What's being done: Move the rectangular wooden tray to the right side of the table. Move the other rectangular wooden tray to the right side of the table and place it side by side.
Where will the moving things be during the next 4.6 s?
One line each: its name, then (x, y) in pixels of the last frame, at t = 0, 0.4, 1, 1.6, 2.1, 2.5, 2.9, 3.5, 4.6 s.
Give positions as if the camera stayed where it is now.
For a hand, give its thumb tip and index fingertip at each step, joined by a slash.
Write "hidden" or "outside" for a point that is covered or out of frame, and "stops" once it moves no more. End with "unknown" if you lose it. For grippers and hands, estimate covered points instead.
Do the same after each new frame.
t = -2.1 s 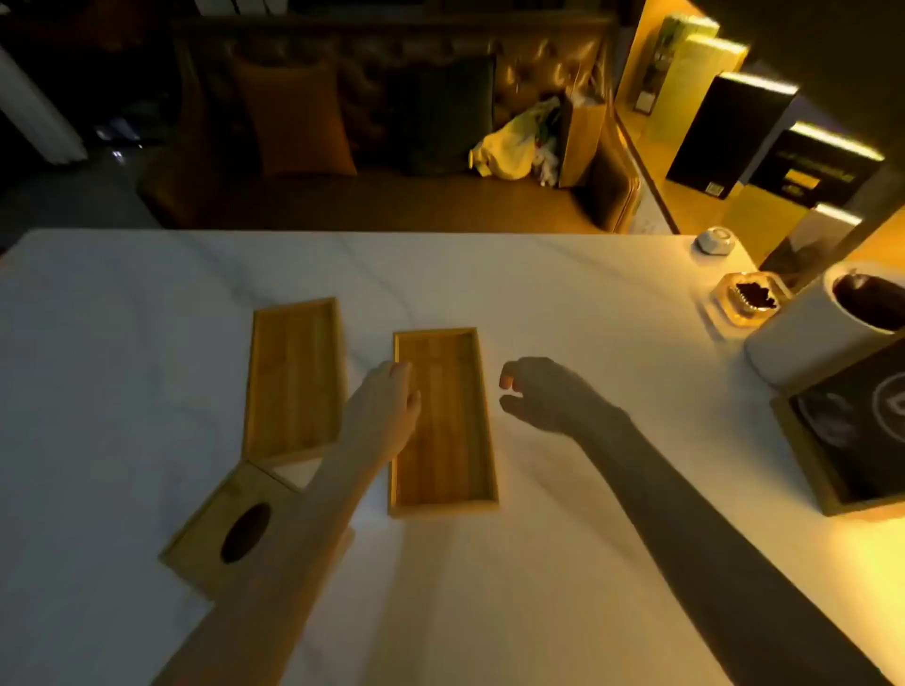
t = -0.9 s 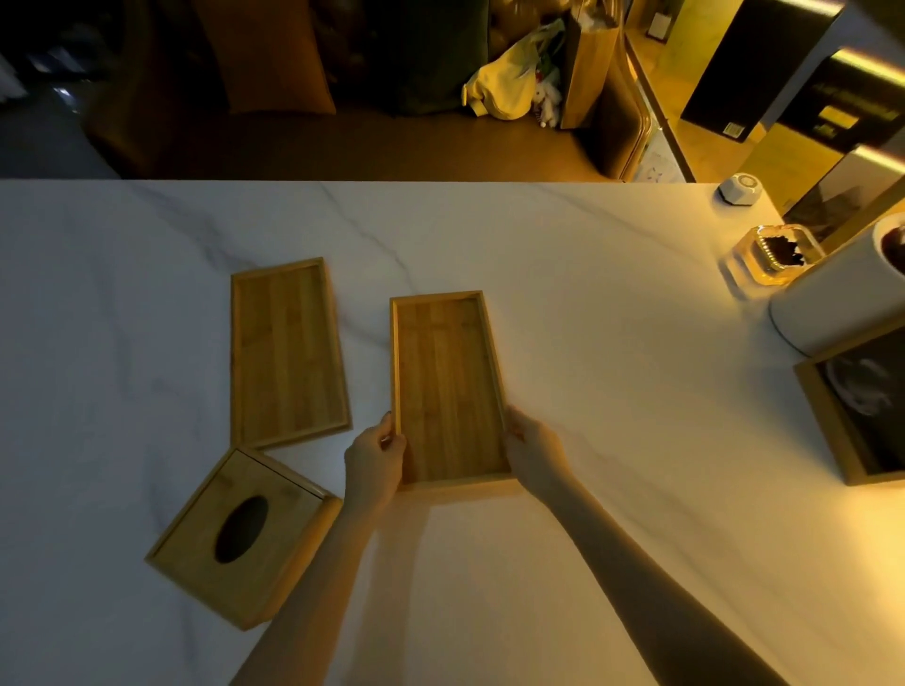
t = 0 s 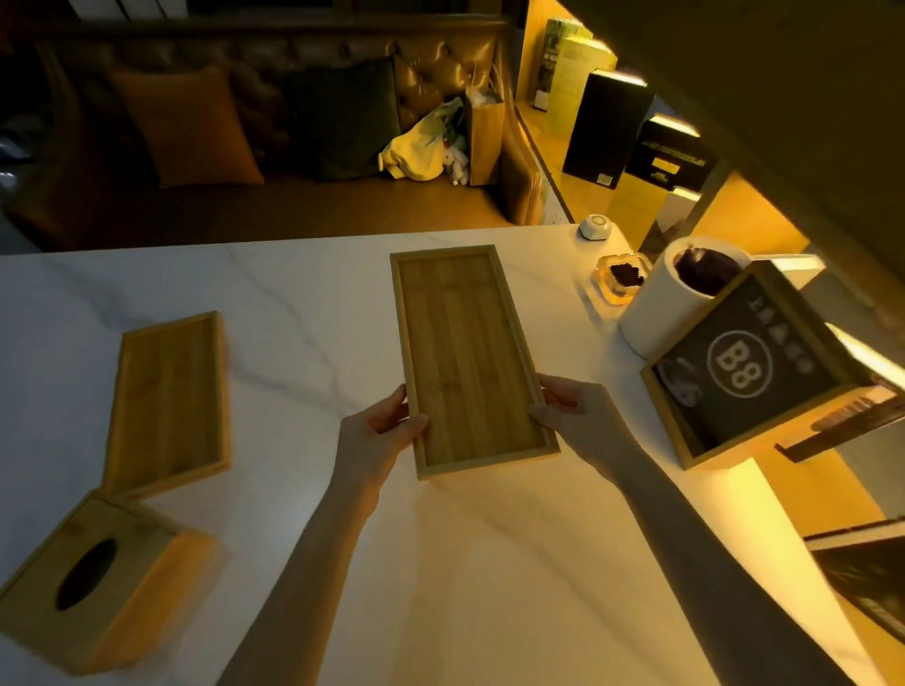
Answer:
rectangular wooden tray: (467, 354) (575, 368) (589, 391) (593, 390) (589, 391) (595, 392) (597, 391) stops
left hand: (424, 413)/(412, 383) (549, 412)/(534, 389) (568, 421)/(551, 402) (573, 419)/(563, 408) (575, 422)/(562, 412) (579, 428)/(558, 405) (584, 432)/(559, 405) (577, 438)/(566, 449) (105, 436)/(77, 400)
right hand: (532, 402)/(526, 371) (642, 410)/(628, 394) (659, 429)/(643, 417) (660, 427)/(649, 420) (652, 439)/(651, 423) (626, 487)/(648, 449) (641, 477)/(647, 468) (633, 455)/(632, 460) (212, 417)/(234, 380)

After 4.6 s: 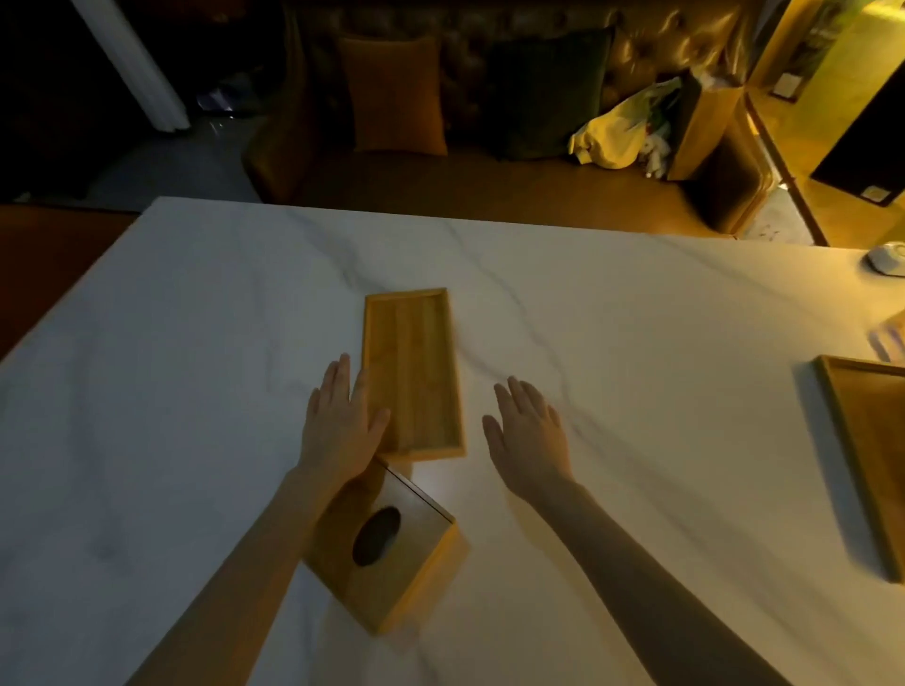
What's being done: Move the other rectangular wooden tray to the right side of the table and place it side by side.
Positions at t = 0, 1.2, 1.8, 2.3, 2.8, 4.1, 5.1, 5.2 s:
rectangular wooden tray: (412, 372) (443, 349) (641, 362) (776, 422) (776, 438) (766, 445) (778, 448) (781, 449)
left hand: (386, 403)/(362, 361) (397, 390)/(402, 364) (614, 415)/(613, 376) (771, 476)/(752, 436) (771, 479)/(754, 443) (738, 494)/(719, 455) (758, 537)/(727, 488) (762, 540)/(731, 491)
right hand: (488, 410)/(502, 373) (508, 404)/(498, 380) (747, 469)/(746, 437) outside/(901, 518) (902, 545)/(888, 519) (887, 550)/(876, 526) (853, 611)/(850, 576) (871, 611)/(860, 570)

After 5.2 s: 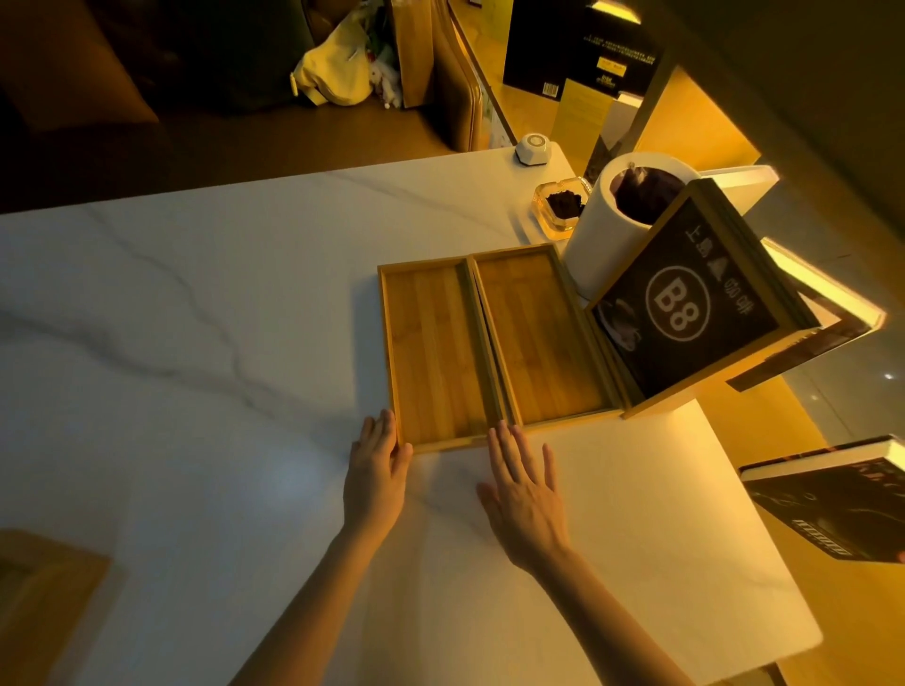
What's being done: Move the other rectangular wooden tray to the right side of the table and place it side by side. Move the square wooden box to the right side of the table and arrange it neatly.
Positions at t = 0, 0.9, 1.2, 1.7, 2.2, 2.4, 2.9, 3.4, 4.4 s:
square wooden box with oval hole: (40, 605) (40, 605) (40, 605) (40, 605) (40, 605) (40, 605) (40, 605) (39, 580) (425, 421)
left hand: (407, 444)/(385, 409) (416, 444)/(392, 411) (417, 445)/(394, 411) (415, 444)/(395, 408) (351, 427)/(346, 459) (215, 426)/(208, 473) outside outside (336, 460)/(345, 459)
right hand: (481, 469)/(496, 434) (483, 471)/(503, 440) (488, 467)/(504, 446) (482, 467)/(498, 418) (406, 428)/(421, 436) (267, 410)/(297, 416) outside/(36, 512) (0, 592)/(61, 552) (483, 446)/(482, 434)

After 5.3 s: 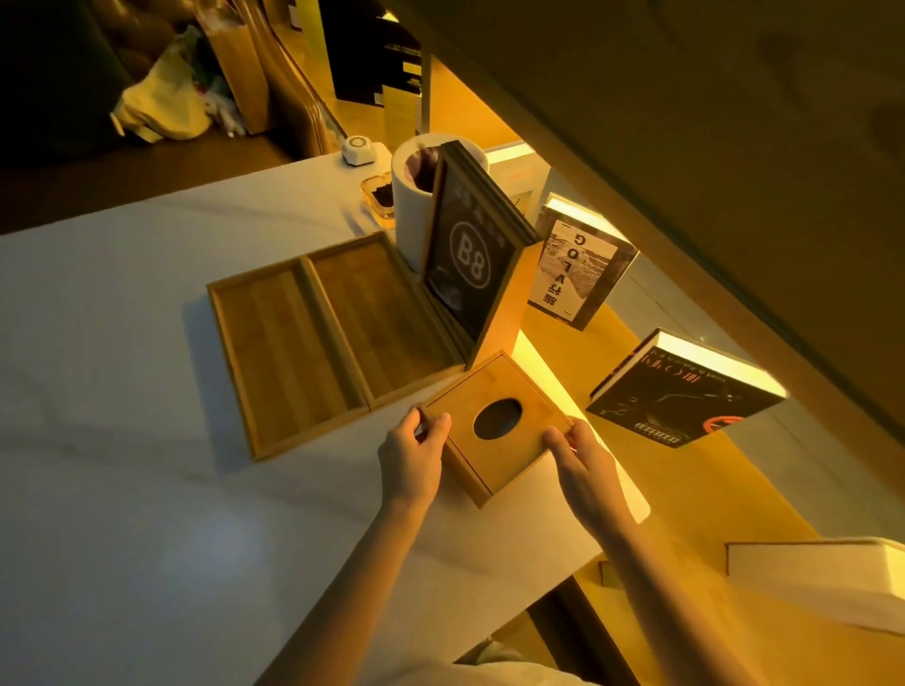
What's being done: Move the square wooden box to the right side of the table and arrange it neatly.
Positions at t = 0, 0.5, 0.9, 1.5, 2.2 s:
square wooden box with oval hole: (496, 421) (498, 426) (494, 424) (509, 406) (529, 382)
left hand: (440, 411)/(439, 417) (441, 414)/(436, 410) (438, 402)/(434, 402) (458, 386)/(460, 405) (485, 364)/(483, 390)
right hand: (546, 420)/(545, 411) (547, 427)/(545, 417) (542, 435)/(545, 423) (561, 421)/(562, 408) (579, 394)/(577, 388)

